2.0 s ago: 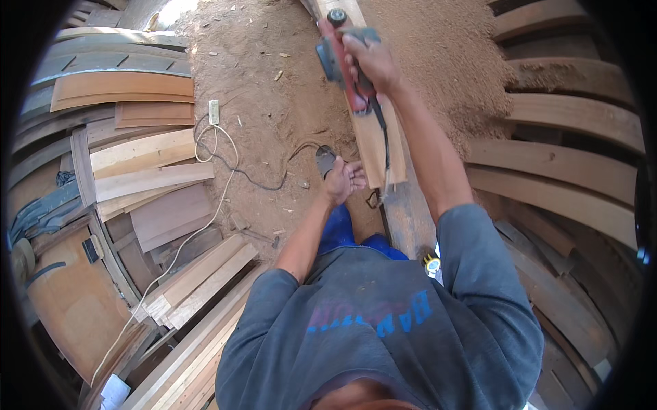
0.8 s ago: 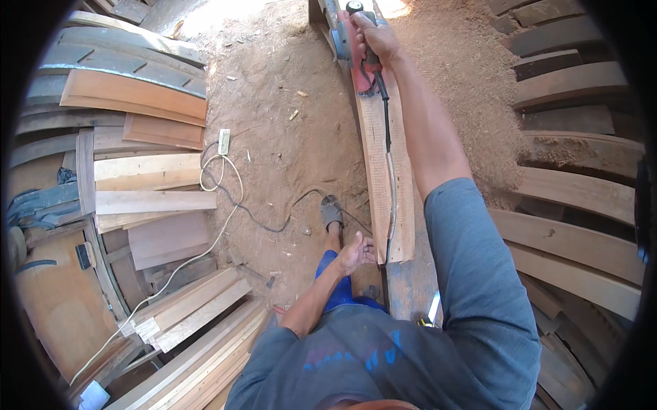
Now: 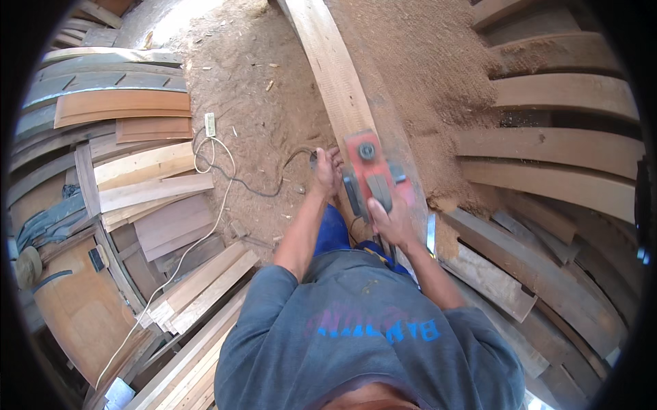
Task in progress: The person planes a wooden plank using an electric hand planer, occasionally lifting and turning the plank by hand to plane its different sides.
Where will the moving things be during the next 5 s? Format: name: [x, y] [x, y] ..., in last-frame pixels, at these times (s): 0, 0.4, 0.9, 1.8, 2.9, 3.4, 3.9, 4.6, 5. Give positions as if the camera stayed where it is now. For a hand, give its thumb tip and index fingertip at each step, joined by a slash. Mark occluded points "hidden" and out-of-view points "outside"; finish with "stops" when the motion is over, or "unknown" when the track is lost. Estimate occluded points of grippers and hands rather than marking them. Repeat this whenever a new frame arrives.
red and grey electric hand planer: [373, 174] [326, 38] [366, 149] [310, 12] [339, 75] [314, 12] [389, 175] [322, 16] [319, 3]
left hand: [316, 145]/[342, 145] [324, 150]/[341, 150] [317, 146]/[333, 146] [336, 148]/[335, 145] [328, 146]/[340, 140] [333, 150]/[334, 148] [320, 136]/[338, 129] [332, 150]/[340, 147] [336, 152]/[344, 156]
right hand: [368, 199]/[373, 185] [320, 15]/[329, 30] [363, 171]/[369, 147] outside/[309, 9] [335, 66]/[344, 72] outside/[313, 7] [389, 201]/[396, 172] outside/[323, 10] outside

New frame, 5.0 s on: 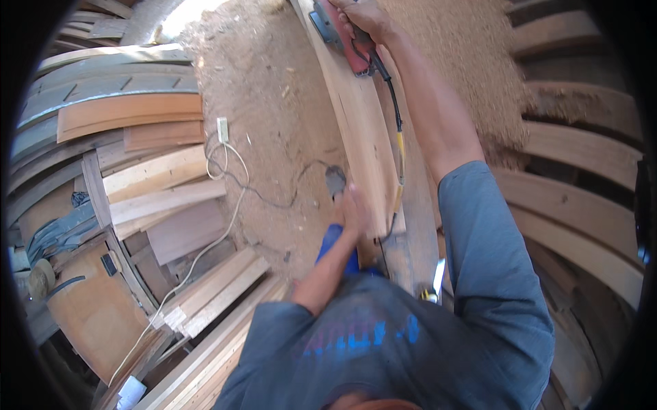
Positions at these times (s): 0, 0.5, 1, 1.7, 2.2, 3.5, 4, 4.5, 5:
red and grey electric hand planer: [344, 31] [396, 258] [359, 126] [362, 200] [376, 163] outside [382, 212] [352, 111] outside
left hand: [354, 189]/[361, 190] [324, 183]/[342, 177] [329, 187]/[348, 179] [329, 191]/[360, 186] [334, 190]/[355, 185] [355, 172]/[346, 161] [323, 170]/[344, 165] [341, 165]/[357, 157] [355, 167]/[343, 153]
right hand: outside/[330, 3] [390, 289]/[396, 268] [357, 101]/[351, 110] [360, 210]/[365, 182] [374, 152]/[372, 161] outside [380, 238]/[382, 236] [344, 99]/[352, 111] outside

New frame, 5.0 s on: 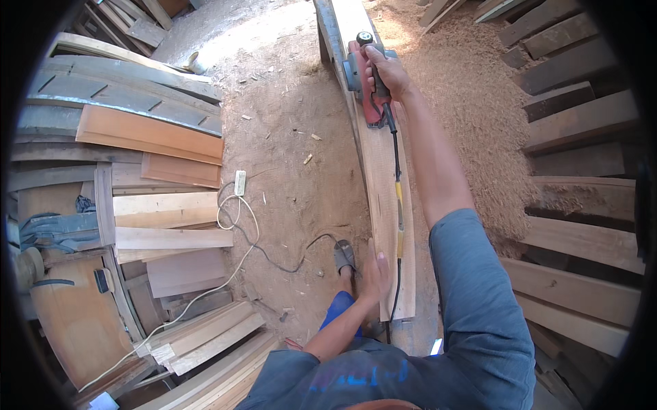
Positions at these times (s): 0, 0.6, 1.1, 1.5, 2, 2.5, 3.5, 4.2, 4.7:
red and grey electric hand planer: [370, 78] [390, 290] [381, 200] [359, 72] [387, 233] [387, 228] [434, 336] [428, 314] [428, 316]
long pale wooden plank: [380, 149] [380, 149] [380, 149] [380, 149] [380, 149] [380, 149] [388, 170] [367, 161] [380, 173]
left hand: [381, 255]/[371, 239] [348, 255]/[370, 249] [345, 256]/[360, 254] [312, 263]/[317, 263] [331, 266]/[336, 266] [337, 275]/[342, 274] [392, 275]/[387, 266] [355, 285]/[341, 264] [372, 285]/[372, 270]
right hand: [368, 49]/[366, 64] [386, 311]/[386, 301] [378, 199]/[379, 209] [356, 42]/[356, 56] [382, 245]/[384, 238] [382, 235]/[387, 233] [430, 341]/[427, 350] [421, 325]/[423, 328] [422, 326]/[423, 329]

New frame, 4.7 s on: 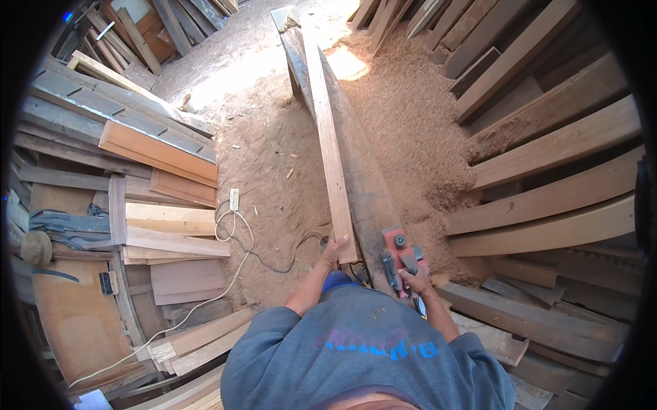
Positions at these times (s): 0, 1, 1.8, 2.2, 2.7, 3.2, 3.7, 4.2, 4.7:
red and grey electric hand planer: [402, 261] [401, 254] [401, 258] [400, 259] [401, 257] [402, 257] [402, 257] [420, 257] [353, 209]
long pale wooden plank: [328, 143] [358, 52] [284, 73] [278, 82] [283, 84] [357, 67] [356, 74] [335, 134] [329, 125]
left hand: [344, 237]/[344, 232] [309, 71]/[399, 47] [236, 86]/[311, 66] [232, 95]/[311, 71] [240, 90]/[315, 66] [294, 81]/[381, 56] [310, 101]/[390, 82] [349, 225]/[352, 223] [368, 305]/[379, 298]
right hand: [399, 271]/[402, 276] [401, 265]/[405, 267] [397, 268]/[400, 266] [396, 269]/[400, 266] [397, 268]/[399, 265] [400, 269]/[404, 271] [401, 269]/[403, 270] [420, 251]/[417, 252] [360, 208]/[356, 217]

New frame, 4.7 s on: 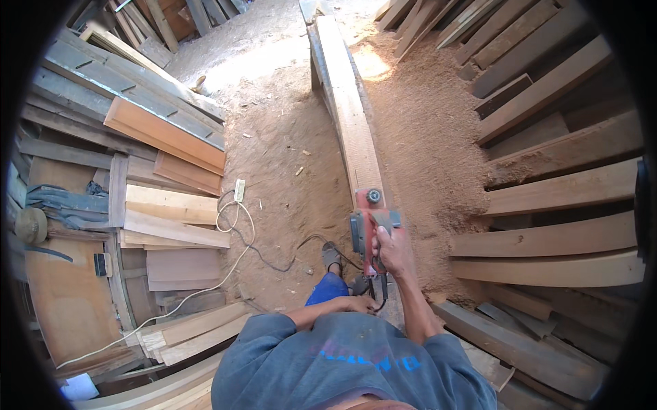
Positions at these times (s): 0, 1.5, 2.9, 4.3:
red and grey electric hand planer: [374, 225] [365, 173] [365, 187] [355, 111]
left hand: [368, 318]/[379, 312] [374, 263]/[374, 245] [369, 281]/[371, 263] [371, 238]/[359, 215]
right hand: [382, 226]/[375, 234] [363, 184]/[364, 189] [361, 200]/[364, 198] [352, 103]/[355, 112]

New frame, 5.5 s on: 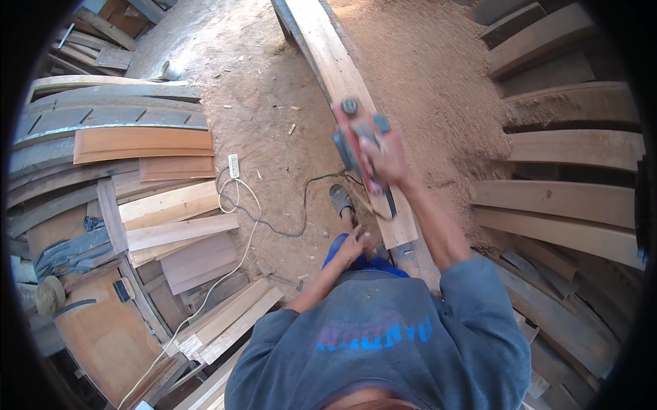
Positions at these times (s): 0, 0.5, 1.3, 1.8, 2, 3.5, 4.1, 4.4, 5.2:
red and grey electric hand planer: [360, 143] [365, 172] [408, 233] [383, 145] [383, 119] [352, 73] [400, 231] [371, 126] [416, 252]
left hand: [370, 237]/[361, 225] [347, 235]/[346, 234] [349, 178]/[362, 172] [351, 187]/[368, 176] [356, 190]/[369, 183] [359, 208]/[367, 212] [339, 194]/[353, 185] [347, 195]/[357, 189] [349, 196]/[370, 191]
right hand: [358, 145]/[354, 141] [360, 186]/[367, 168] [409, 253]/[411, 228] [382, 140]/[384, 129] [378, 104]/[380, 105] [341, 51]/[352, 73] [396, 255]/[399, 238] [363, 113]/[375, 102] [414, 276]/[416, 259]

